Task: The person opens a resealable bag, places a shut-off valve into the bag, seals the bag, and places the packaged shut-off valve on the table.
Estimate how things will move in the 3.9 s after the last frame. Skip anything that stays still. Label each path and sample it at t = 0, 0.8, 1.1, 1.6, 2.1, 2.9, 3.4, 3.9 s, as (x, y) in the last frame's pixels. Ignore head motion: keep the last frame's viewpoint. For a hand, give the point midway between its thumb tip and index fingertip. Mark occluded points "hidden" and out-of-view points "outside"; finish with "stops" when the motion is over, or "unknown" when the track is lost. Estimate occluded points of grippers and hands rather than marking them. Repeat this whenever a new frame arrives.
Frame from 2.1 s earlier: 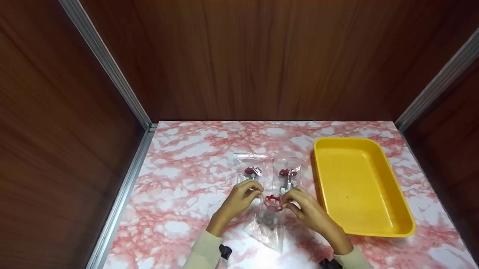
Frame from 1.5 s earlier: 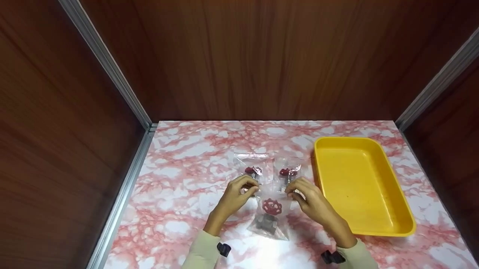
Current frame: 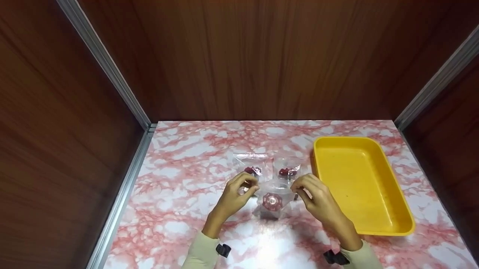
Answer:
right hand: (297, 186) (288, 183) (279, 184) (270, 186) stops

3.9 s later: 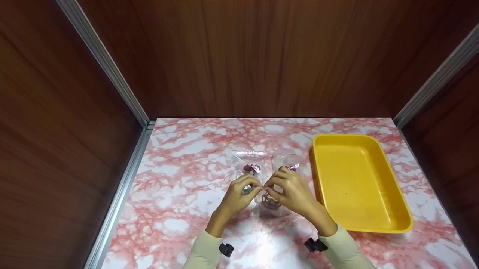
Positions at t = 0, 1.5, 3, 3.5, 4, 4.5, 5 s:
right hand: (269, 185) (281, 185) (290, 187) (291, 186) (298, 188) (298, 186) (287, 192)

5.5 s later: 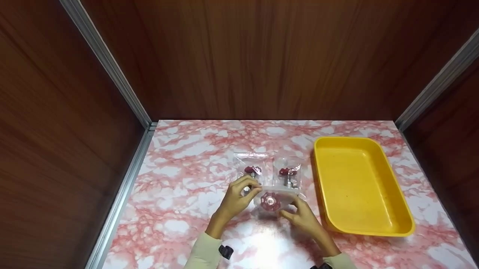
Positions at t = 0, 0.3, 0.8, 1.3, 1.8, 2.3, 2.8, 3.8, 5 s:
clear resealable bag with red-handled shut-off valve: (272, 203) (271, 202) (271, 203) (270, 203) (265, 200) (259, 195) (252, 189) (237, 181) (220, 176)
left hand: (265, 187) (265, 190) (267, 203) (266, 201) (263, 198) (257, 191) (250, 185) (234, 174) (217, 169)
right hand: (282, 200) (283, 201) (282, 200) (280, 201) (275, 198) (270, 192) (262, 189) (249, 178) (233, 172)

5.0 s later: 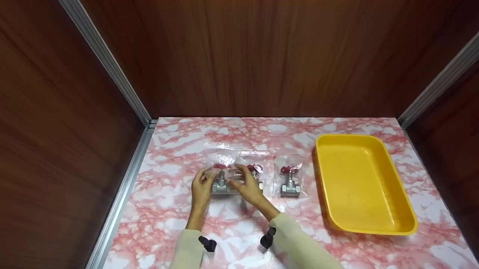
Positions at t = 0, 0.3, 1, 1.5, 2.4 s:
left hand: (218, 167) (214, 167) (211, 167) stops

